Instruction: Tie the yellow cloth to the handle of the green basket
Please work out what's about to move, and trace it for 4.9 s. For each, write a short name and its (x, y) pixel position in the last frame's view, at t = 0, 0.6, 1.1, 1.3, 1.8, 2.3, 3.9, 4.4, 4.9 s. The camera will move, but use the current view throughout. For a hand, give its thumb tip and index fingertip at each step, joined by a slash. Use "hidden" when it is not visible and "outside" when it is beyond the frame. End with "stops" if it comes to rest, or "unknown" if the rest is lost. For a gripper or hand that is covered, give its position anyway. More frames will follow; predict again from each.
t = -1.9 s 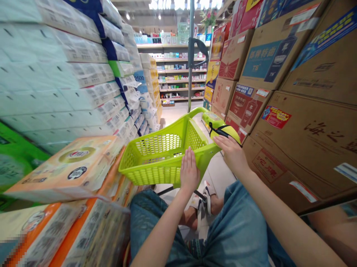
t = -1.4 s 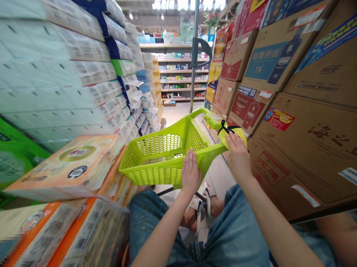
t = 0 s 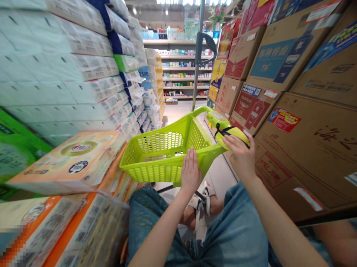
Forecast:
lime green shopping basket cart: (177, 148) (178, 149) (181, 148) (182, 147) (187, 142) (196, 127) (203, 150) (202, 146) (194, 140)
yellow cloth with black trim: (232, 137) (228, 138) (238, 132) (238, 131) (240, 130) (222, 129) (168, 159) (169, 158) (175, 156)
left hand: (196, 169)/(195, 151) (196, 169)/(196, 151) (199, 163)/(197, 150) (199, 157)/(199, 150) (200, 148)/(202, 150) (193, 129)/(193, 137) (159, 140)/(162, 149) (160, 139)/(162, 148) (164, 140)/(165, 150)
right hand: (233, 151)/(220, 140) (228, 151)/(215, 143) (241, 146)/(231, 138) (241, 145)/(231, 138) (243, 144)/(234, 137) (223, 145)/(213, 137) (272, 127)/(266, 111) (221, 151)/(215, 141) (214, 143)/(214, 133)

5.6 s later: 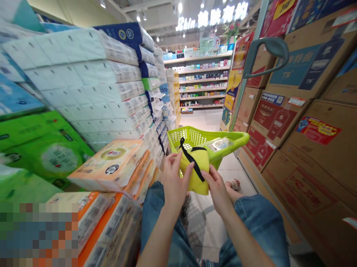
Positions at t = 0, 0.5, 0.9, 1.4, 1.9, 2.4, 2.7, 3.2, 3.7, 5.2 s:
lime green shopping basket cart: (202, 146) (202, 146) (202, 146) (202, 146) (202, 146) (216, 151) (215, 150) (209, 147) (206, 148) (196, 152)
yellow cloth with black trim: (195, 169) (210, 194) (225, 206) (205, 229) (227, 230) (264, 205) (288, 187) (292, 203) (281, 206) (212, 159)
left hand: (192, 166)/(184, 150) (189, 197)/(190, 181) outside/(237, 217) unknown
right hand: (200, 170)/(198, 165) (215, 190)/(214, 178) (240, 214)/(227, 198) (220, 232)/(213, 213) (236, 250)/(235, 246) (269, 213)/(267, 201) (292, 194)/(296, 181) (296, 207)/(297, 194) (286, 213)/(288, 201) (213, 179)/(205, 156)

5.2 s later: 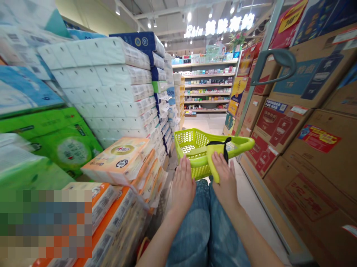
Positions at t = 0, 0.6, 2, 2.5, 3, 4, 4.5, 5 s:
yellow cloth with black trim: (217, 158) (221, 157) (197, 161) (216, 154) (213, 157) (194, 165) (204, 154) (202, 156)
right hand: (218, 177)/(211, 154) (221, 175)/(216, 154) (198, 178)/(190, 158) (218, 171)/(210, 152) (219, 173)/(210, 155) (198, 182)/(189, 164) (208, 160)/(199, 154) (205, 163)/(196, 155)

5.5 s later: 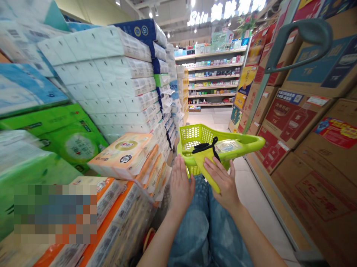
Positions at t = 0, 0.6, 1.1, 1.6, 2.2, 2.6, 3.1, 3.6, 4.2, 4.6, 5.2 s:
yellow cloth with black trim: (206, 163) (203, 158) (193, 160) (202, 161) (207, 165) (225, 159) (205, 157) (197, 157) (195, 163) (213, 158) (217, 156)
left hand: (190, 174)/(182, 158) (190, 174)/(182, 158) (191, 175)/(186, 158) (192, 175)/(186, 158) (193, 175)/(187, 159) (194, 174)/(186, 158) (195, 175)/(187, 158) (195, 175)/(188, 159) (194, 176)/(190, 159) (198, 176)/(187, 159) (196, 174)/(187, 159)
right hand: (215, 179)/(204, 163) (210, 175)/(198, 157) (197, 178)/(186, 161) (203, 179)/(196, 159) (206, 182)/(201, 164) (227, 176)/(221, 159) (212, 170)/(200, 157) (203, 172)/(191, 159) (201, 181)/(189, 165) (210, 177)/(207, 159) (212, 174)/(211, 156)

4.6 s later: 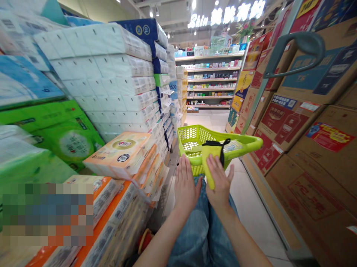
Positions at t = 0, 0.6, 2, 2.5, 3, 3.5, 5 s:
yellow cloth with black trim: (213, 159) (217, 156) (194, 156) (193, 156) (207, 158) (222, 158) (199, 155)
right hand: (209, 177)/(206, 159) (211, 174)/(210, 156) (198, 167)/(188, 155) (195, 171)/(186, 157) (208, 176)/(202, 156) (218, 176)/(217, 159) (209, 169)/(196, 157)

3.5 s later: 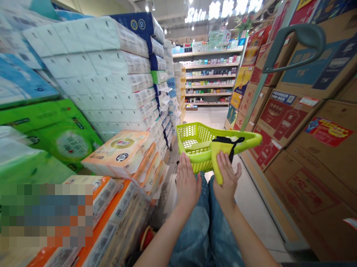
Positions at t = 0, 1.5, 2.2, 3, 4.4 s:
yellow cloth with black trim: (221, 155) (198, 153) (212, 149) (213, 153) (191, 165)
right hand: (218, 174)/(216, 156) (208, 167)/(195, 155) (222, 160)/(209, 151) (214, 173)/(209, 153) (196, 182)/(186, 167)

